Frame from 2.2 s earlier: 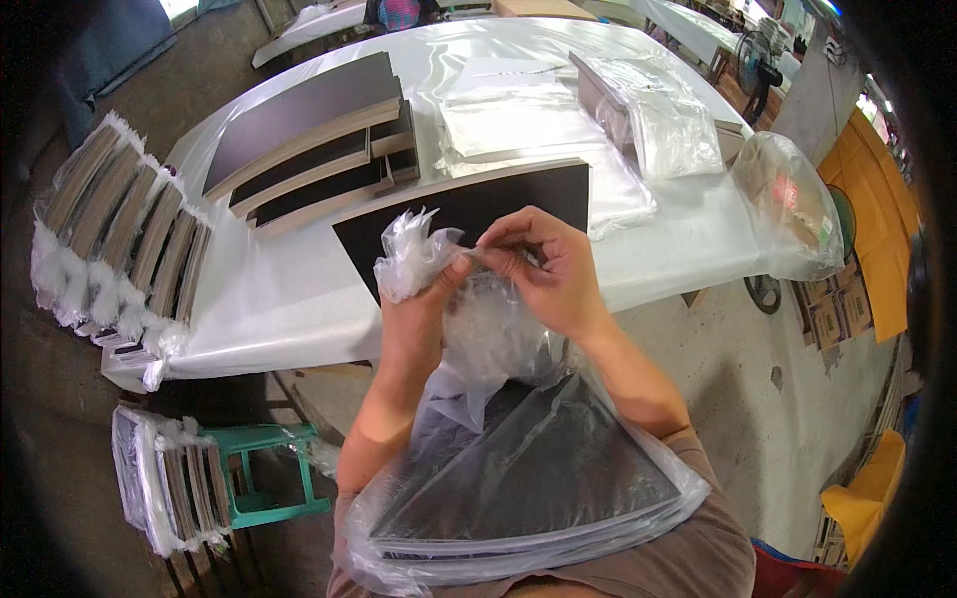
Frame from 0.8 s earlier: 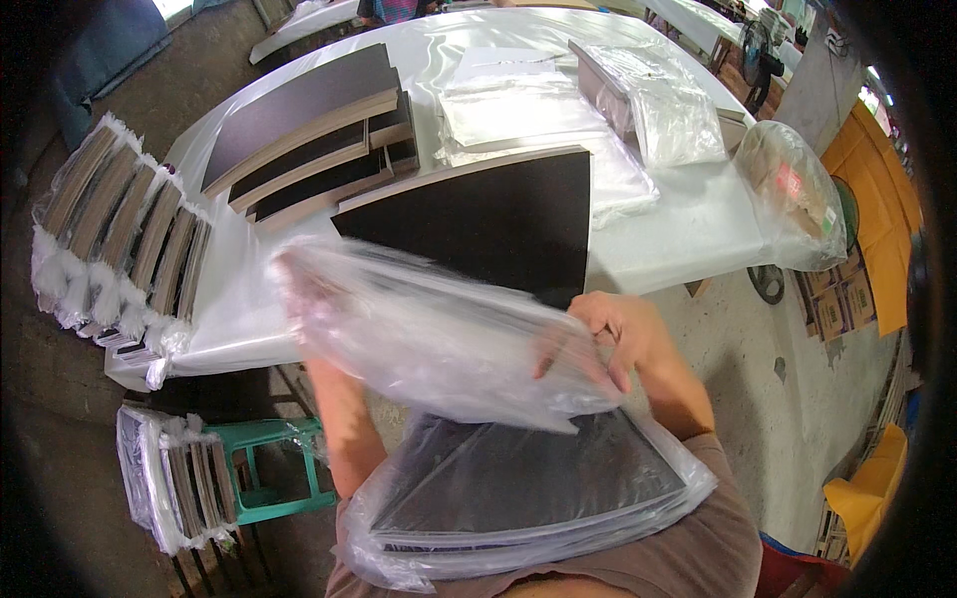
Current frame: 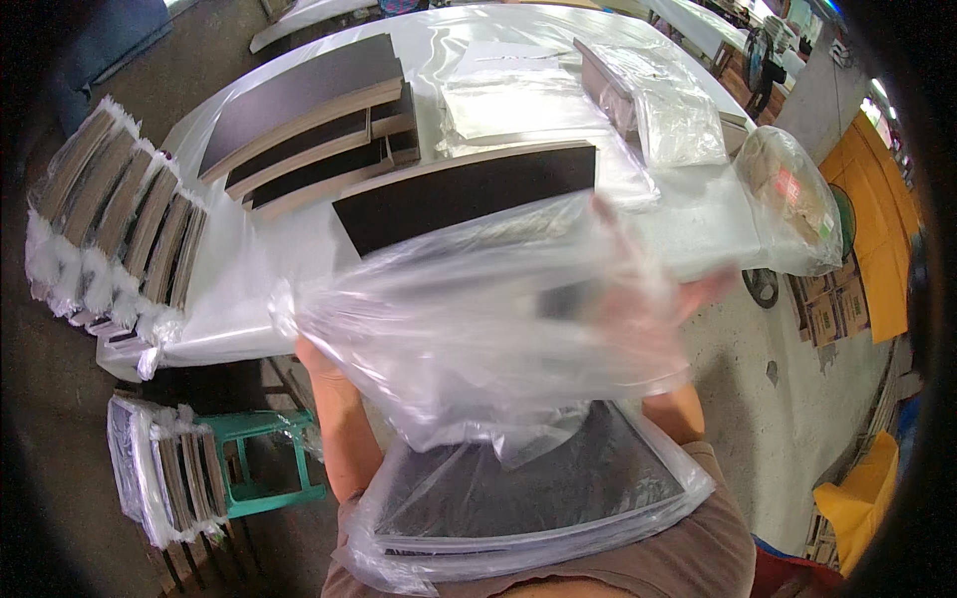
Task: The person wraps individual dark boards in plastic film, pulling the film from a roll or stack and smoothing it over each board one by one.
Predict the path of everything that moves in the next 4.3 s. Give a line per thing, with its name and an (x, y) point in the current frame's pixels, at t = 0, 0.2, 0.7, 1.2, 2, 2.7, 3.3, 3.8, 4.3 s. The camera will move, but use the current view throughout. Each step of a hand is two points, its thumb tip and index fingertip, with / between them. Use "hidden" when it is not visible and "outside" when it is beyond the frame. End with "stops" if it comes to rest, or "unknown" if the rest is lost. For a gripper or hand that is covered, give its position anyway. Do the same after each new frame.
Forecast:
bunch of clear plastic bags: (351, 359) (359, 371) (386, 322) (369, 405) (403, 395) (376, 304) (457, 303) (484, 288) (462, 305)
black and white board: (476, 217) (476, 217) (483, 272) (507, 370) (535, 457) (523, 455) stops
clear plastic bag: (493, 321) (437, 301) (473, 231) (510, 352) (537, 464) (523, 461) stops
clear plastic bag: hidden hidden hidden hidden hidden hidden (518, 275) (406, 308) (533, 289)
left hand: (296, 312)/(307, 267) (301, 321)/(307, 277) (335, 260)/(325, 216) (383, 377)/(397, 352) (402, 373)/(394, 361) (327, 274)/(347, 195) (473, 291)/(468, 277) (526, 269)/(486, 204) (511, 260)/(502, 233)
right hand: (662, 347)/(584, 267) (592, 342)/(547, 230) (589, 203)/(602, 140) (655, 327)/(624, 281) (580, 350)/(582, 326) (431, 319)/(435, 278) (515, 216)/(512, 205) (533, 230)/(535, 218) (533, 219)/(550, 218)

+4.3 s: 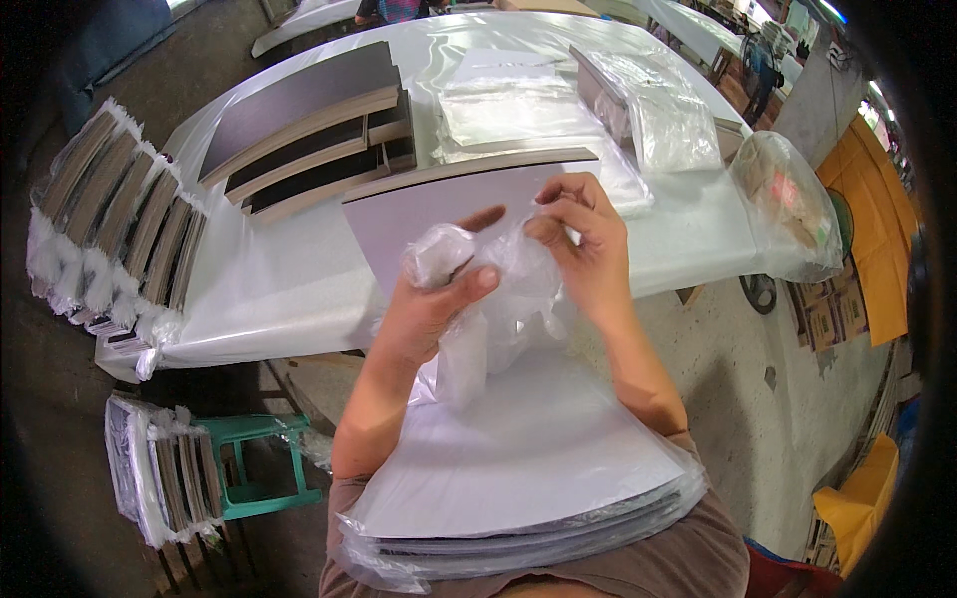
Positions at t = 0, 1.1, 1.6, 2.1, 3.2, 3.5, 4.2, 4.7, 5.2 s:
bunch of clear plastic bags: (455, 306) (382, 349) (373, 345) (376, 342) (365, 375) (404, 373) (335, 352) (292, 429) (339, 352)
black and white board: (478, 232) (478, 232) (478, 232) (478, 232) (503, 387) (525, 454) (492, 423) (482, 429) (517, 460)
clear plastic bag: (523, 292) (529, 322) (451, 306) (493, 270) (505, 383) (526, 454) (492, 423) (482, 429) (517, 465)
left hand: (502, 263)/(494, 237) (285, 301)/(317, 279) (277, 298)/(295, 261) (358, 289)/(342, 263) (396, 369)/(406, 356) (419, 379)/(424, 373) (313, 271)/(354, 240) (315, 495)/(298, 474) (241, 278)/(288, 218)
right hand: (524, 223)/(542, 222) (612, 398)/(561, 345) (612, 336)/(566, 251) (635, 260)/(611, 180) (600, 349)/(585, 331) (570, 344)/(565, 335) (670, 404)/(540, 369) (683, 428)/(651, 396) (512, 325)/(494, 279)

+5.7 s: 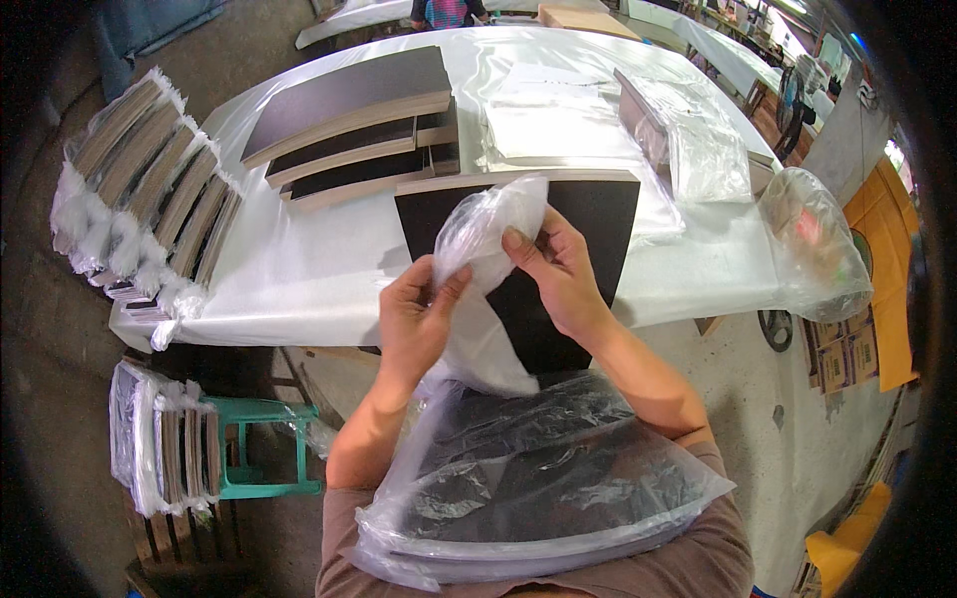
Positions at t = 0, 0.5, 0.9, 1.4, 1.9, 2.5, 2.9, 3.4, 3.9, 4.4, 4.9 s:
bunch of clear plastic bags: (476, 277) (475, 275) (480, 300) (485, 300) (466, 313) (267, 386) (524, 278) (510, 276) (506, 284) (489, 290) (392, 293)
clear plastic bag: hidden hidden hidden (511, 246) (484, 248) (492, 287) (432, 312) (535, 316) (537, 310) (535, 303) (490, 323)
left hand: (473, 276)/(467, 266) (508, 244)/(503, 234) (478, 240)/(469, 227) (488, 246)/(493, 234) (440, 260)/(457, 245) (207, 362)/(199, 368) (571, 292)/(554, 246) (560, 274)/(546, 246) (545, 266)/(529, 237) (502, 250)/(511, 245) (341, 249)/(357, 234)
right hand: (504, 237)/(502, 228) (546, 212)/(511, 172) (519, 259)/(542, 159) (534, 236)/(562, 161) (519, 251)/(506, 213) (656, 222)/(657, 210) (569, 248)/(574, 257) (574, 250)/(580, 224) (558, 252)/(564, 233) (564, 237)/(574, 234) (610, 373)/(542, 286)

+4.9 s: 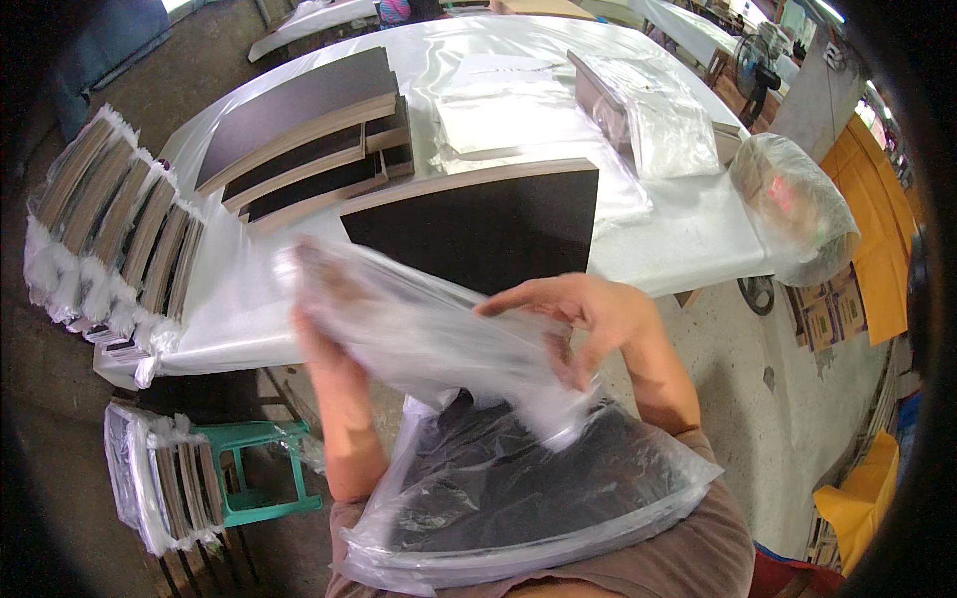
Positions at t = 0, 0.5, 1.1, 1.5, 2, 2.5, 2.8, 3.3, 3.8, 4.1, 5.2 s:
bunch of clear plastic bags: (351, 314) (426, 358) (309, 402) (376, 331) (312, 391) (404, 381) (405, 380) (345, 452) (391, 466) (398, 443) (442, 306)
stack of plastic-wrapped boards: (520, 568) (520, 568) (520, 568) (520, 568) (520, 568) (520, 568) (520, 568) (520, 568) (492, 393) (504, 421) (530, 501)
black and white board: (481, 254) (481, 254) (481, 254) (474, 288) (479, 397) (510, 445) (518, 470) (496, 435) hidden hidden hidden
clear plastic bag: (449, 336) (563, 305) (442, 355) (458, 242) (490, 382) (517, 446) (525, 471) (510, 422) hidden hidden hidden
left hand: (295, 276)/(309, 259) (398, 337)/(400, 301) (365, 339)/(340, 294) (337, 266)/(321, 215) (345, 403)/(341, 371) (415, 393)/(416, 383) (413, 385)/(412, 380) (355, 529)/(308, 422) (406, 407)/(360, 378) (394, 428)/(365, 404) (436, 305)/(444, 267)
right hand: (577, 375)/(499, 292) (599, 310)/(573, 301) (619, 365)/(556, 291) (592, 217)/(607, 154) (653, 331)/(655, 298) (584, 368)/(573, 354) (563, 363)/(568, 334) (688, 416)/(669, 354) (617, 379)/(592, 339) (654, 386)/(627, 350) (461, 305)/(460, 283)

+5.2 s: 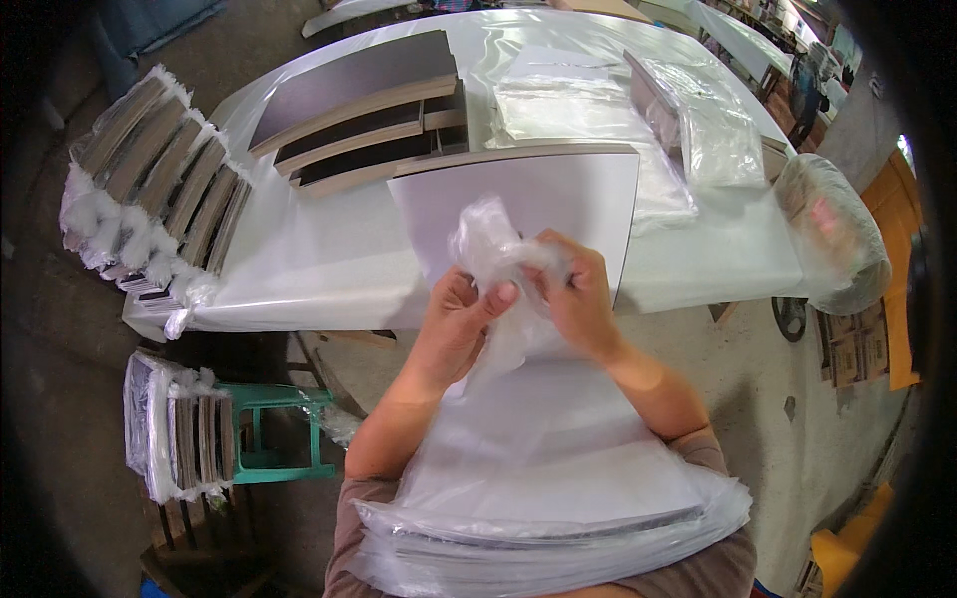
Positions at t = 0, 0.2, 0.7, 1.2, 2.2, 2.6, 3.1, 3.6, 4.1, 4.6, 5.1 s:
bunch of clear plastic bags: (493, 277) (483, 283) (417, 340) (504, 267) (529, 309) (538, 300) (518, 290) (468, 310) (487, 302) (384, 334) (382, 328)
clear plastic bag: hidden (527, 292) (572, 293) (551, 307) (615, 318) (585, 309) (573, 299) (533, 302) (545, 322) (481, 309) (489, 355)
left hand: (489, 273)/(499, 240) (479, 264)/(484, 252) (346, 265)/(349, 276) (528, 240)/(532, 228) (539, 262)/(539, 256) (556, 274)/(553, 269) (523, 246)/(522, 244) (430, 234)/(443, 232) (505, 298)/(508, 265) (349, 288)/(372, 264) (426, 342)/(444, 309)
right hand: (512, 278)/(513, 257) (529, 248)/(526, 237) (630, 212)/(635, 202) (568, 236)/(566, 230) (617, 230)/(623, 230) (599, 228)/(603, 220) (586, 235)/(586, 226) (569, 238)/(570, 259) (593, 318)/(589, 299) (663, 340)/(618, 280) (663, 414)/(595, 352)

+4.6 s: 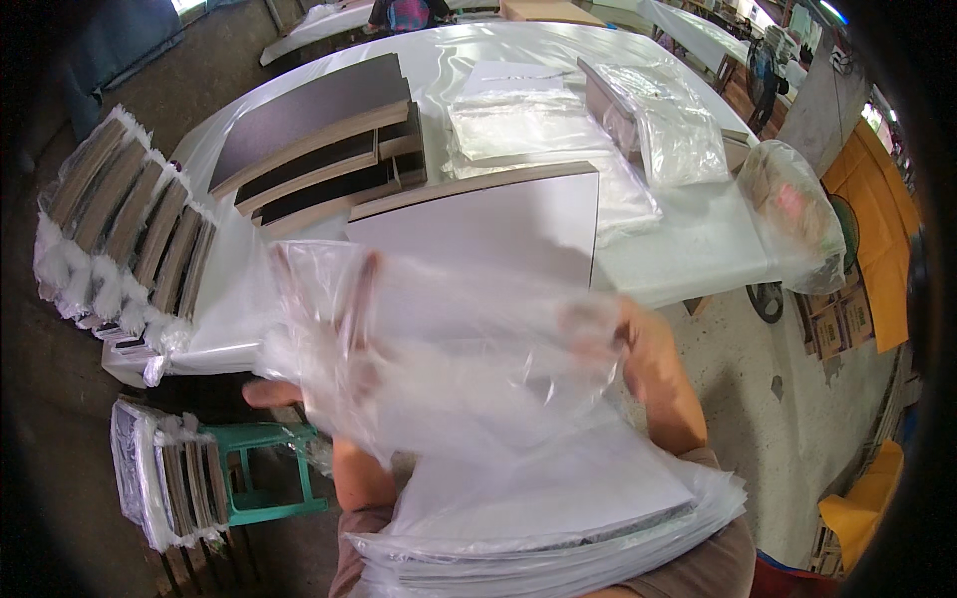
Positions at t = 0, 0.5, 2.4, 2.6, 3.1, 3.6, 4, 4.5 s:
bunch of clear plastic bags: (359, 374) (356, 367) (361, 454) (399, 406) (388, 405) (465, 331) (469, 322) (452, 333)
black and white board: (481, 262) (481, 262) (517, 439) (514, 474) (525, 483) stops
clear plastic bag: (449, 344) (463, 385) (489, 509) (515, 482) (534, 504) (535, 478) stops
left hand: (320, 332)/(340, 306) (400, 378)/(414, 343) (354, 521)/(362, 498) (425, 414)/(415, 403) (387, 373)/(392, 365) (472, 338)/(457, 285) (471, 307)/(476, 292) (437, 296)/(454, 310)
right hand: (632, 356)/(583, 300) (641, 424)/(566, 373) (636, 454)/(615, 399) (626, 421)/(604, 383) (591, 365)/(596, 355) (475, 330)/(476, 313) (509, 274)/(513, 259) (515, 261)/(508, 269)

